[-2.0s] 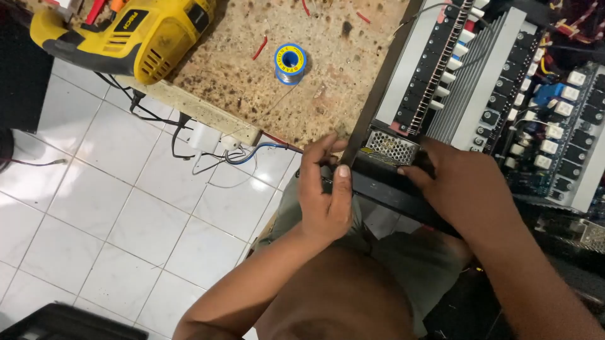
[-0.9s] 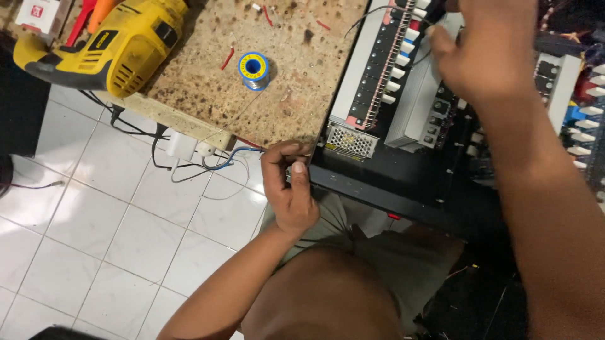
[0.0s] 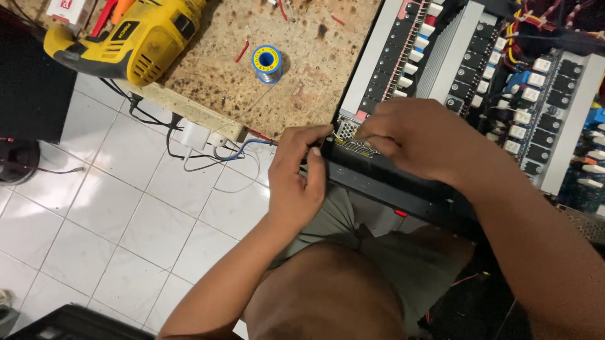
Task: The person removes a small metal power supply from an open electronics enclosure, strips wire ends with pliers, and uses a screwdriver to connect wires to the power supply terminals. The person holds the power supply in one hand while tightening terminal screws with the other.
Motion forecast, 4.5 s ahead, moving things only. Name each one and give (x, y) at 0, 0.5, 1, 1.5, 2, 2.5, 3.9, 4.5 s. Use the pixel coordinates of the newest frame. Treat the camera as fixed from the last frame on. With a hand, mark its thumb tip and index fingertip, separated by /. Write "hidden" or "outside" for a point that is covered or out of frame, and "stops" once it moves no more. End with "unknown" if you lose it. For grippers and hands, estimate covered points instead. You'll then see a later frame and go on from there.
thin black wire: (348, 139) (387, 125) (397, 116) (392, 95) (361, 111) hidden (366, 130) (355, 124)
left hand: (313, 146)/(328, 130) (328, 151)/(330, 149) (326, 142)/(329, 143) (344, 126)/(353, 116) (336, 117)/(346, 110) (342, 131)/(329, 132) (322, 133)/(339, 129) (326, 123)/(337, 114)
right hand: (372, 141)/(364, 145) (432, 66)/(420, 57) (437, 84)/(437, 80) (461, 63)/(498, 65) (401, 117)/(401, 94) (391, 117)/(392, 116) (393, 136)/(394, 118) (377, 161)/(396, 125)

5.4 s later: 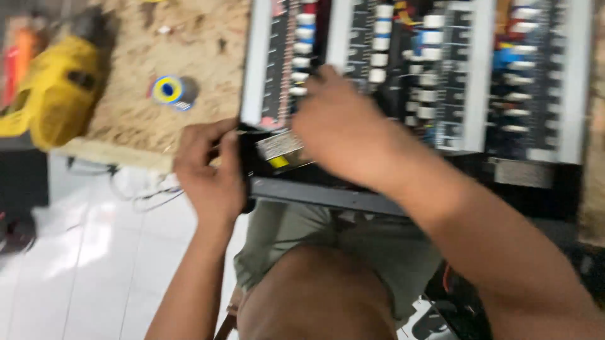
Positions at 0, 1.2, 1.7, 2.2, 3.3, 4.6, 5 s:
small perforated metal power supply: (284, 148) (319, 122) (297, 135) (293, 147) (252, 132) (272, 143) (270, 144)
thin black wire: (257, 132) (265, 132) (272, 133) (261, 137) (273, 164) (279, 172) (296, 162)
left hand: (228, 133)/(236, 124) (219, 137)/(225, 125) (220, 138)/(226, 125) (223, 138)/(228, 125) (253, 187)/(261, 178) (269, 176)/(275, 172) (269, 171)/(274, 167)
right hand: (307, 159)/(310, 137) (351, 98)/(325, 80) (334, 112)/(299, 92) (327, 119)/(294, 95) (291, 137)/(287, 100) (298, 160)/(308, 128) (307, 153)/(304, 125)

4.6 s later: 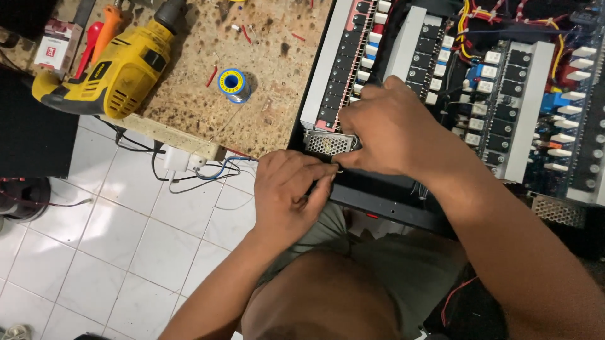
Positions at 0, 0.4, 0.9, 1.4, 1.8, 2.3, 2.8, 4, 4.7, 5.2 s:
small perforated metal power supply: (330, 144) (328, 144) (332, 147) (332, 147) (332, 147) (332, 147) (343, 158) (323, 113) (321, 138) (306, 139)
thin black wire: (339, 170) (348, 165) (361, 122) (361, 126) (374, 113) (354, 117) (380, 71) (358, 97) (348, 105) (351, 106)
left hand: (330, 172)/(336, 169) (328, 168)/(334, 165) (301, 143)/(308, 130) (297, 157)/(306, 156) (309, 174)/(327, 170) (342, 133)/(330, 100) (327, 158)/(335, 149) (299, 93)/(295, 80) (317, 145)/(307, 96) (294, 153)/(285, 100)
right hand: (343, 164)/(359, 136) (354, 159)/(355, 132) (369, 96)/(386, 87) (373, 103)/(375, 96) (405, 65)/(405, 61) (359, 133)/(355, 130) (371, 85)/(383, 101) (349, 105)/(349, 122) (332, 116)/(367, 142) (330, 117)/(357, 151)

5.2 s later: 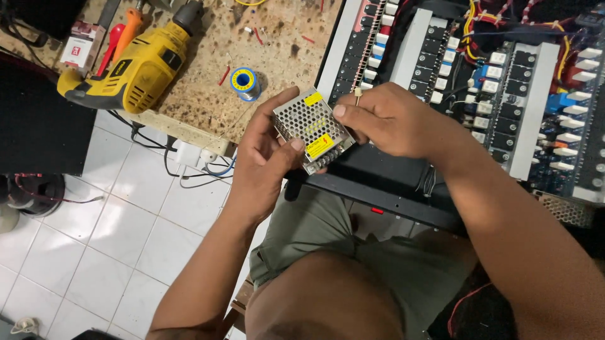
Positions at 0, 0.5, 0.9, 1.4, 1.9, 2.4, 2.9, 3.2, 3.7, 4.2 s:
small perforated metal power supply: (313, 130) (276, 135) (233, 145) (252, 137) (262, 122) (267, 118) stops
thin black wire: (357, 100) (328, 112) (329, 108) (343, 90) (346, 87) (359, 94) (372, 101) (392, 107) (381, 100) (382, 100)
left hand: (301, 142)/(294, 93) (264, 152)/(254, 107) (221, 164)/(205, 123) (238, 136)/(227, 117) (248, 115)/(241, 99) (348, 101)/(346, 62) (375, 109)/(382, 89) (392, 111)/(400, 95) (376, 106)/(388, 97) (376, 108)/(390, 99)
right hand: (337, 110)/(363, 143) (323, 131)/(320, 125) (326, 117)/(313, 111) (339, 107)/(326, 84) (341, 89)/(323, 93) (352, 77)/(333, 66) outside outside outside outside

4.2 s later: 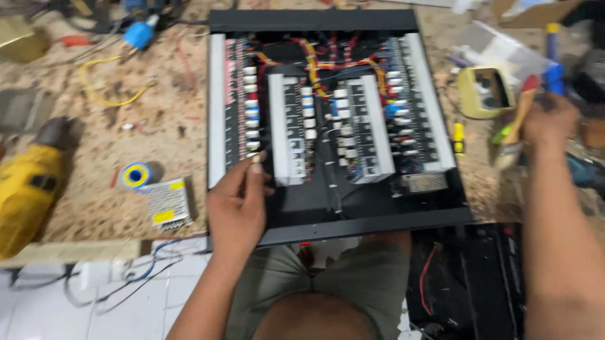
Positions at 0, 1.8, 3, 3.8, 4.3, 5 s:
thin black wire: (257, 159) (249, 157) (270, 169) (259, 161) (264, 167) (262, 175)
green-handled cutting pliers: (506, 134) (429, 182) (289, 182) (270, 180) (269, 179) (275, 190)
left hand: (255, 167)/(264, 155) (248, 170)/(259, 161) (270, 176)/(275, 161) (259, 175)/(266, 158) (264, 175)/(272, 161) (249, 167)/(263, 160)
right hand: (526, 93)/(535, 91) (458, 153)/(459, 141) (302, 183)/(290, 160) (295, 175)/(282, 160) (292, 177)/(280, 161) (289, 184)/(285, 174)

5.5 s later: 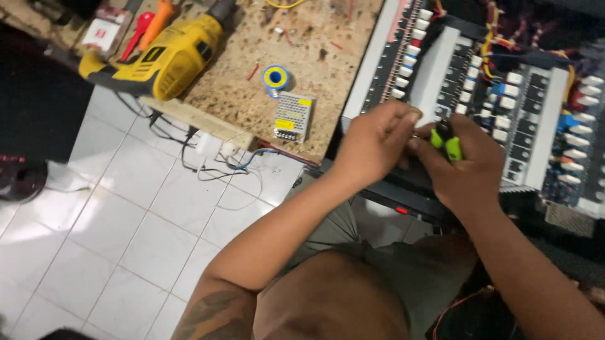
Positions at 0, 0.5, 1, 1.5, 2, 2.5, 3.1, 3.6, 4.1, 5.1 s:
thin black wire: (416, 134) (393, 137) (396, 141) (406, 142) (417, 133) (410, 146) (407, 141) (408, 126) (409, 125) (412, 114)
green-handled cutting pliers: (444, 140) (446, 149) (452, 149) (463, 135) (491, 131) (437, 149) (427, 147) (467, 141) (451, 150) (421, 151)
left hand: (412, 117)/(417, 121) (298, 223)/(311, 230) (269, 156)/(256, 154) (295, 201)/(295, 188) (356, 197)/(360, 181) (406, 157)/(410, 150) (401, 147)/(407, 147) (395, 142)/(402, 141) (397, 140)/(402, 141) (400, 144)/(400, 149)
right hand: (414, 144)/(422, 136) (413, 141)/(423, 143) (418, 141)/(427, 140) (430, 130)/(439, 123) (460, 122)/(464, 122) (420, 149)/(420, 147) (410, 151)/(413, 149) (468, 143)/(443, 126) (434, 146)/(445, 123) (425, 145)/(407, 131)

